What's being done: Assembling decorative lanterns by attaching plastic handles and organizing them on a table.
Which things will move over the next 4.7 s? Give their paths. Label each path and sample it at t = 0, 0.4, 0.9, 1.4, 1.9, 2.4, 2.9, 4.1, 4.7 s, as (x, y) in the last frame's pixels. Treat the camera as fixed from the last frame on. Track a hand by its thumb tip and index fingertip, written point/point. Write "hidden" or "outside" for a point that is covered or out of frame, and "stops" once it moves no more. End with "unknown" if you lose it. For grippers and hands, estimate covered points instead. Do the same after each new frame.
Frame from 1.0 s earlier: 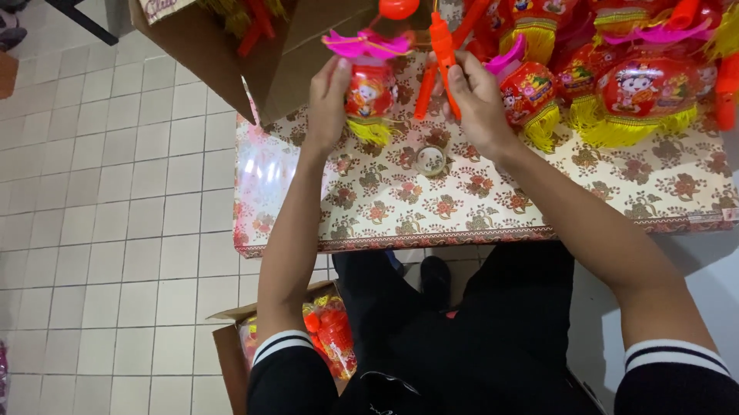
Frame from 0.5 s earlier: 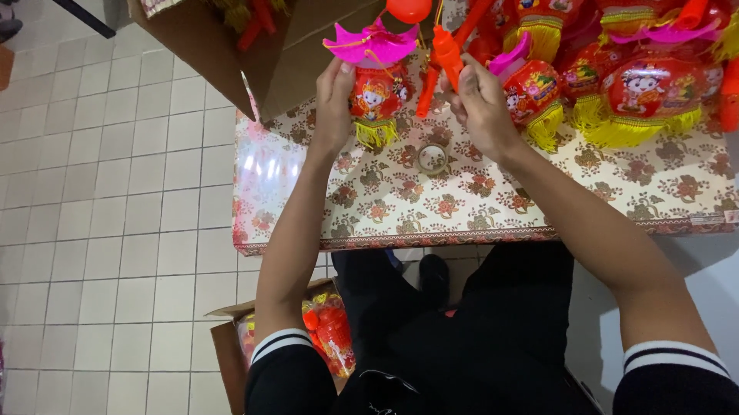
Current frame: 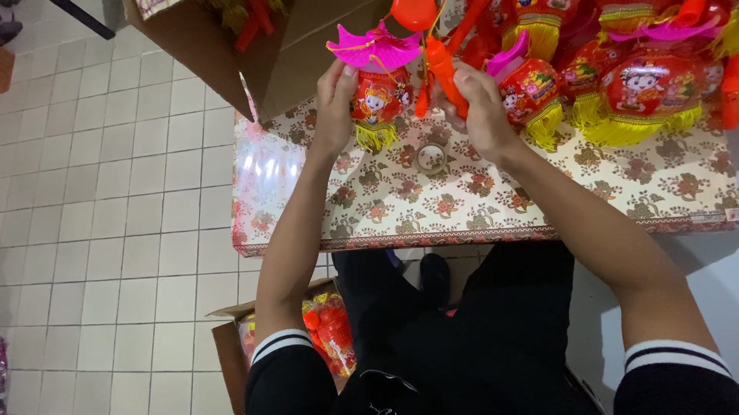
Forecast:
small red lantern with pink top and yellow tassel: (375, 92) (373, 93) (372, 93) (366, 83) (318, 75) (326, 78) (309, 94) stops
orange-red plastic lantern handle: (445, 71) (438, 70) (433, 79) (430, 74) (422, 95) (422, 96) (423, 102) stops
left hand: (350, 67)/(365, 49) (348, 68)/(345, 52) (349, 65)/(359, 44) (355, 57)/(350, 37) (339, 84)/(325, 59) (330, 61)/(325, 20) (413, 111)/(411, 92) (418, 107)/(416, 92) (419, 109)/(413, 95)
right hand: (458, 73)/(435, 91) (455, 71)/(426, 72) (450, 79)/(438, 109) (443, 77)/(435, 100) (429, 98)/(424, 93) (430, 94)/(430, 97) (424, 103)/(421, 94) (423, 113)/(424, 93) (418, 113)/(419, 95)

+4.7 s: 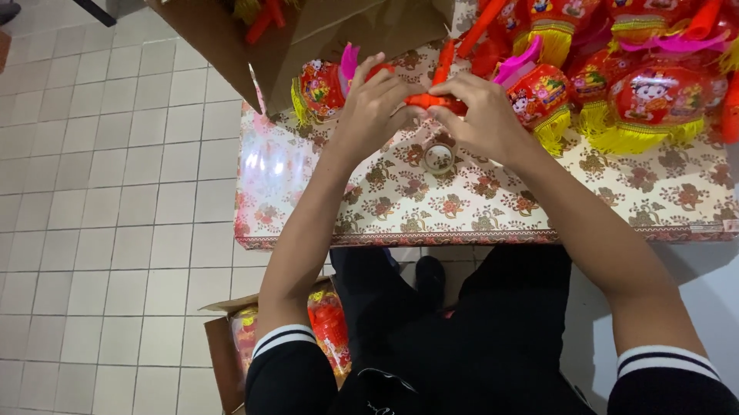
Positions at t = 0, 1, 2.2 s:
orange-red plastic lantern handle: (434, 101) (433, 110) (454, 146)
left hand: (429, 108)/(424, 94) (426, 91)/(421, 98) (410, 82)/(414, 83)
right hand: (427, 112)/(429, 94) (427, 116)/(434, 98) (462, 157)/(444, 148)

